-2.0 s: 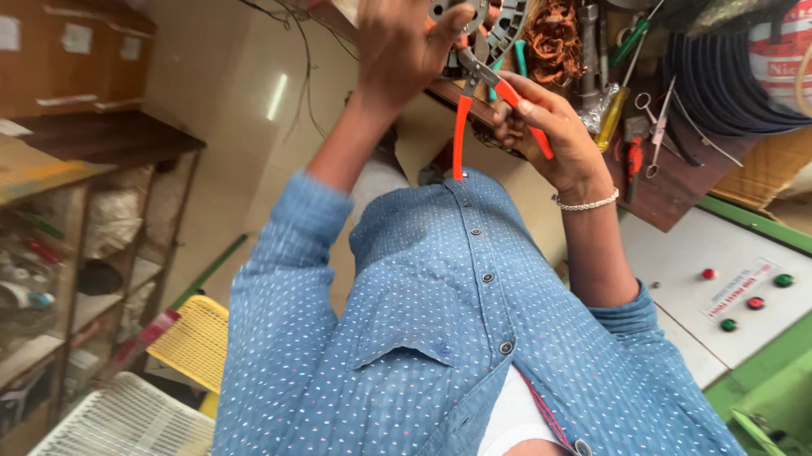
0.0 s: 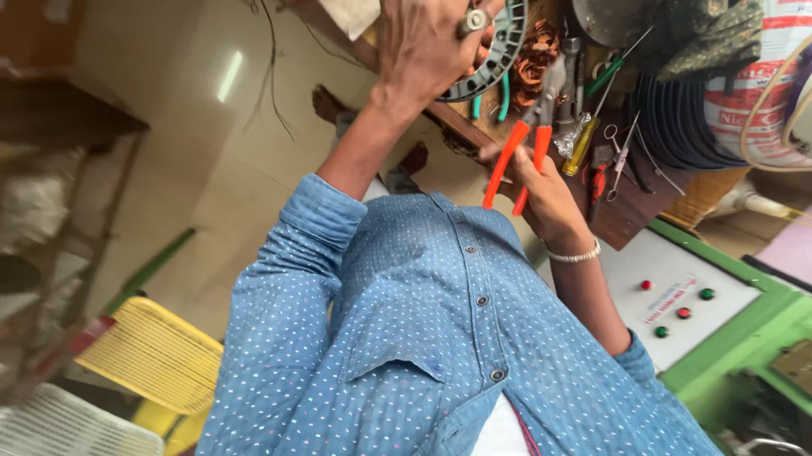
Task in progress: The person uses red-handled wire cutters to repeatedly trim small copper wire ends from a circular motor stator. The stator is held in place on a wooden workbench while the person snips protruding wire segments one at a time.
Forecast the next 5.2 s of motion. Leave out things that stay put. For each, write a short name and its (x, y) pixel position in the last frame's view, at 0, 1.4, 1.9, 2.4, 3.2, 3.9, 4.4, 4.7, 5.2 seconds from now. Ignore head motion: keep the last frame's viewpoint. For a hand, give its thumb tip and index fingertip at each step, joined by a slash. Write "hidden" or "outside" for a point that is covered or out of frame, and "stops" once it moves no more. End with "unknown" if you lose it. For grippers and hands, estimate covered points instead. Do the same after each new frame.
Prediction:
red-handled wire cutters: (540, 114) (501, 147) (461, 112) (458, 94) (454, 97) (462, 98) (466, 99) (472, 102) (464, 106)
circular motor stator with copper coils: (467, 38) (442, 60) (443, 52) (444, 47) (439, 48) (433, 49) (433, 49) (433, 49) (455, 37)
left hand: (495, 7)/outside (459, 180)/(451, 200) unknown
right hand: (518, 147)/(489, 154) (520, 177)/(521, 139) (483, 140)/(475, 110) (495, 116)/(486, 84) (478, 117)/(473, 86) (484, 132)/(479, 103) (472, 127)/(440, 146) (465, 140)/(446, 145) (448, 140)/(430, 146)

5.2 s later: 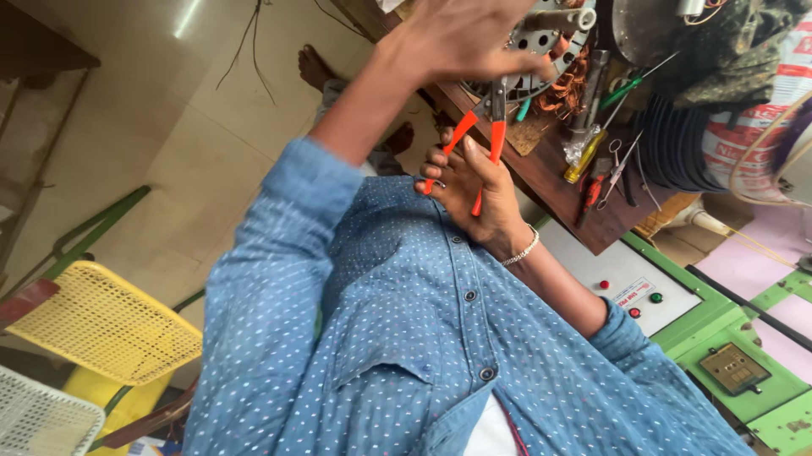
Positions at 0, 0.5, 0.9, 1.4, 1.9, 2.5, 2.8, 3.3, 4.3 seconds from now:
red-handled wire cutters: (492, 104) (489, 93) (475, 85) (481, 93) (556, 142) (530, 168) (516, 156) (487, 157) (508, 146)
circular motor stator with copper coils: (509, 24) (521, 16) (490, 6) stops
right hand: (468, 138)/(443, 138) (461, 139)/(443, 139) (453, 129)/(431, 132) (444, 137)/(442, 141) (529, 160)/(496, 163) (515, 203)/(517, 157) (487, 204)/(504, 163) (501, 199)/(491, 174) (511, 195)/(530, 170)

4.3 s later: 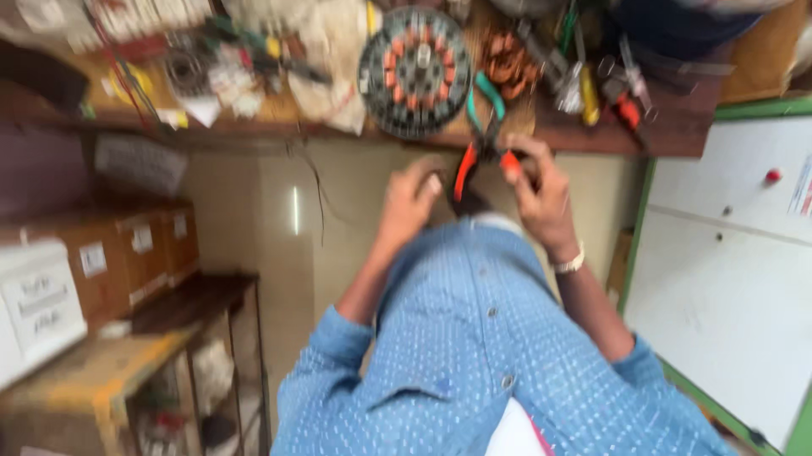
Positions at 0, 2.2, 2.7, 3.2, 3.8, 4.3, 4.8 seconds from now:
red-handled wire cutters: (486, 147) (435, 156) (431, 157) (436, 144) (438, 141) (424, 139) (465, 141)
circular motor stator with copper coils: (415, 72) hidden (411, 118) (392, 119) stops
right hand: (516, 172)/(515, 148) (460, 166)/(444, 143) (457, 169)/(437, 145) (468, 156)/(453, 138) (453, 161)/(434, 182) (436, 176)/(426, 185) (454, 169)/(446, 176)

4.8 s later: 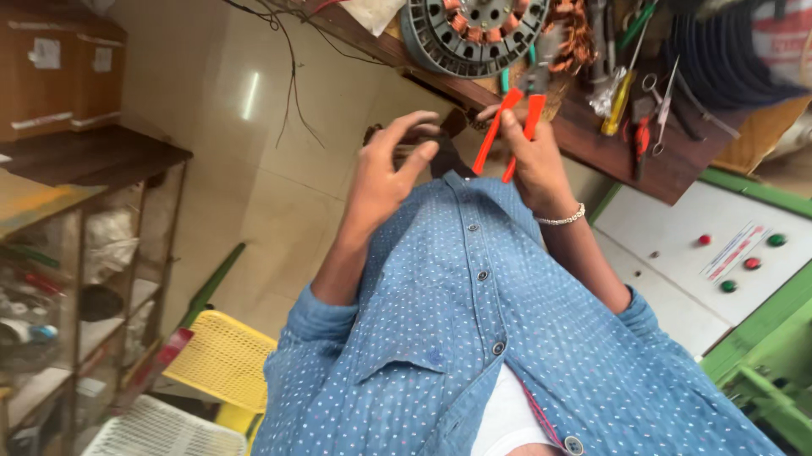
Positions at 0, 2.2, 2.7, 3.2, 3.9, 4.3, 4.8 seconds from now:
red-handled wire cutters: (532, 86) (482, 85) (474, 90) (474, 76) (491, 58) (492, 71) (477, 87)
circular motor stator with copper coils: (477, 15) (484, 31) (473, 37) (461, 31) (422, 11) stops
left hand: (434, 151)/(430, 118) (489, 17)/(481, 21) (490, 28)/(494, 37) unknown
right hand: (506, 114)/(486, 117) (505, 112)/(499, 80) (495, 111)/(493, 80) (497, 106)/(491, 76) (523, 80)/(506, 71) (496, 113)/(464, 126) (469, 127)/(442, 147)

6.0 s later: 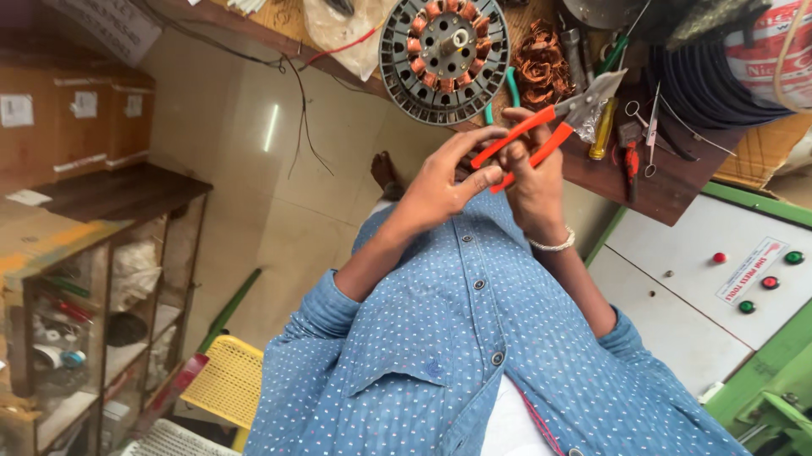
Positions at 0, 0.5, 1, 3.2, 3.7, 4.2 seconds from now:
red-handled wire cutters: (572, 109) (528, 106) (461, 128) (484, 106) (478, 97) (480, 96)
circular motor stator with copper coils: (445, 53) (445, 53) (445, 53) hidden (465, 62) (479, 53)
left hand: (493, 167)/(499, 132) (467, 148)/(456, 191) (418, 117)/(408, 85) unknown
right hand: (519, 143)/(512, 114) (531, 136)/(533, 108) (485, 150)/(476, 132) (518, 113)/(500, 93) stops

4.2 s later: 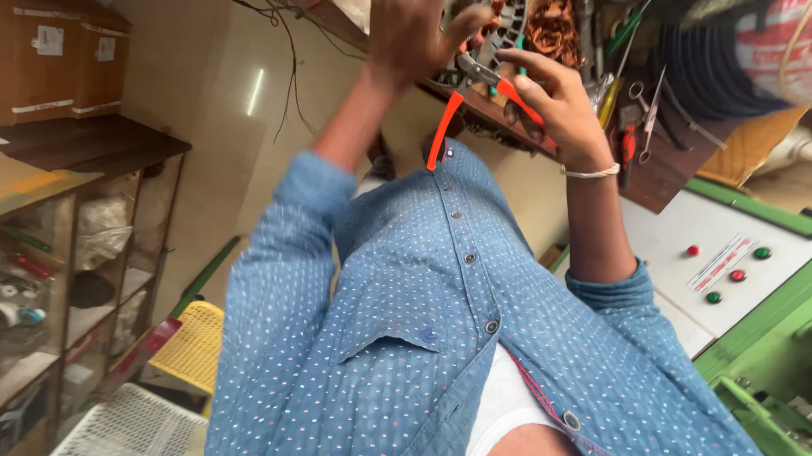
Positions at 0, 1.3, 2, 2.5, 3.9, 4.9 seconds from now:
red-handled wire cutters: (475, 73) (472, 81) (499, 92) (476, 92) (463, 75) (377, 80)
circular motor stator with copper coils: (467, 25) (304, 14) stops
left hand: (468, 21)/(451, 5) (530, 166)/(441, 113) (363, 178)/(352, 143) (361, 120)/(364, 111) (334, 8)/outside (333, 114)/(322, 96)
right hand: (512, 88)/(497, 66) (469, 129)/(444, 126) (478, 134)/(462, 135) (490, 105)/(484, 91) (478, 93)/(457, 83) (410, 110)/(404, 78)

